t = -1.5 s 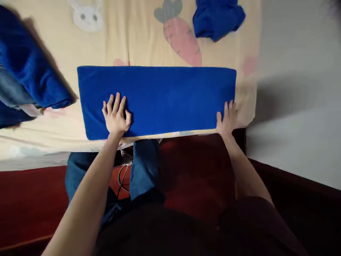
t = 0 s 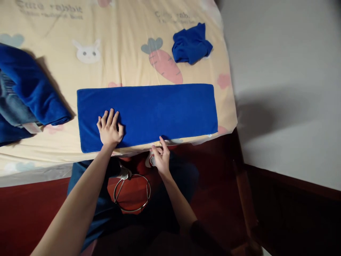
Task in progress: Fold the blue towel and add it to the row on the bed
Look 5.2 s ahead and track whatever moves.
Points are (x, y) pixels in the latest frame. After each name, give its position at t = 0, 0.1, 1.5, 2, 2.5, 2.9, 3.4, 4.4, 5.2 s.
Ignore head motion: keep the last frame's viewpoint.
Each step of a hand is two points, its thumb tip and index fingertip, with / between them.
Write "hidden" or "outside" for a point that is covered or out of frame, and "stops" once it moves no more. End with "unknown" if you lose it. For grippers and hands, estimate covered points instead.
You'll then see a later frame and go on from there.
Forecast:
blue towel: (149, 115) (149, 115) (153, 117) hidden hidden hidden hidden (111, 124) (114, 122)
left hand: (123, 125)/(120, 111) (122, 126)/(119, 112) (153, 66)/(152, 58) unknown
right hand: (153, 145)/(160, 136) (152, 143)/(158, 135) (165, 157)/(166, 160) unknown

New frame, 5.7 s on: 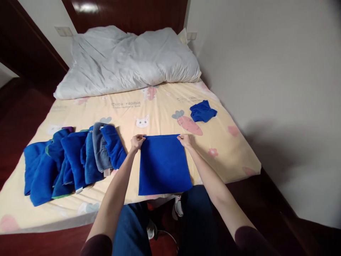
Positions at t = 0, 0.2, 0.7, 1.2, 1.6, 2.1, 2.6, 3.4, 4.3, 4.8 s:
blue towel: (164, 163) (164, 163) (163, 163) (163, 163) (163, 163) (163, 163) (163, 163) (163, 163) (164, 170) (164, 167)
left hand: (145, 138)/(144, 137) (143, 137)/(143, 136) (154, 145)/(152, 137) (147, 197)/(147, 182) (131, 227)/(132, 213) (133, 230)/(133, 216) (132, 232)/(133, 218) (143, 200)/(151, 189) (137, 210)/(145, 200) (141, 200)/(142, 195)
right hand: (177, 137)/(177, 138) (178, 135)/(178, 136) (168, 146)/(167, 138) (185, 176)/(186, 165) (207, 207)/(202, 198) (202, 211)/(197, 199) (191, 204)/(185, 194) (188, 197)/(182, 187) (193, 202)/(185, 193) (196, 196)/(188, 188)

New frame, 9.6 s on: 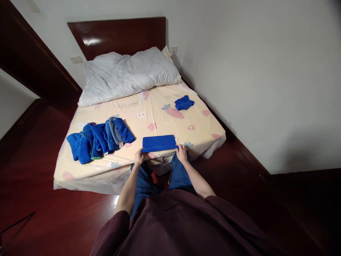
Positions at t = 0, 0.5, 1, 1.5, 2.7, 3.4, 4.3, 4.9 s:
blue towel: (159, 144) (159, 147) (159, 147) (159, 146) (160, 143) (159, 143) (160, 143) (148, 130)
left hand: (144, 153)/(145, 149) (143, 150)/(142, 148) (143, 149)/(142, 147) (146, 154)/(148, 148) (143, 141)/(144, 142) (150, 147)/(150, 141) (151, 137)/(149, 141) (145, 121)/(144, 123)
right hand: (176, 149)/(175, 145) (177, 147)/(177, 145) (177, 148)/(176, 146) (172, 152)/(171, 145) (175, 141)/(177, 140) (172, 145)/(169, 142) (171, 148)/(169, 143) (148, 144)/(149, 139)

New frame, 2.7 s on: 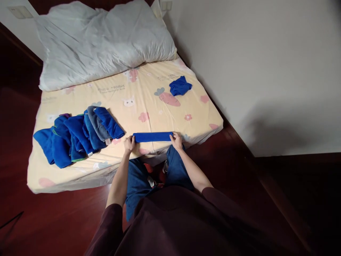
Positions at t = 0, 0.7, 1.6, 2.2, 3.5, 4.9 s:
blue towel: (153, 137) (152, 137) (154, 136) (140, 124) (122, 119) (122, 119)
left hand: (134, 136)/(135, 137) (142, 144)/(142, 137) (143, 133)/(141, 137) (133, 118)/(133, 118) (131, 138)/(128, 130) (152, 138)/(152, 136)
right hand: (170, 135)/(172, 134) (168, 141)/(164, 137) (166, 143)/(164, 138) (139, 142)/(140, 135) (147, 144)/(153, 131) (175, 99)/(175, 98)

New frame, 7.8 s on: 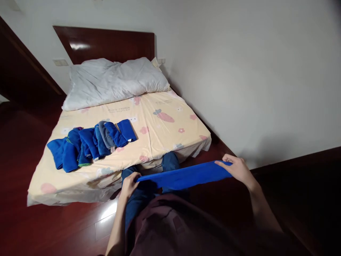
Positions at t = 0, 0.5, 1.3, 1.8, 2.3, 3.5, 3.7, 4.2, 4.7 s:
blue towel: (184, 177) (170, 178) (162, 173) (173, 134) (178, 146) (170, 126) (171, 128) stops
left hand: (139, 181)/(141, 178) (103, 179)/(110, 173) (100, 166)/(106, 162) (113, 143)/(112, 139) (135, 137)/(134, 140) (145, 140)/(145, 141) (145, 143)/(146, 143) (157, 137)/(157, 133) (165, 138)/(163, 133)
right hand: (216, 161)/(227, 165) (222, 171)/(222, 172) (218, 154)/(216, 154) (230, 126)/(228, 125) (233, 128)/(232, 127) unknown

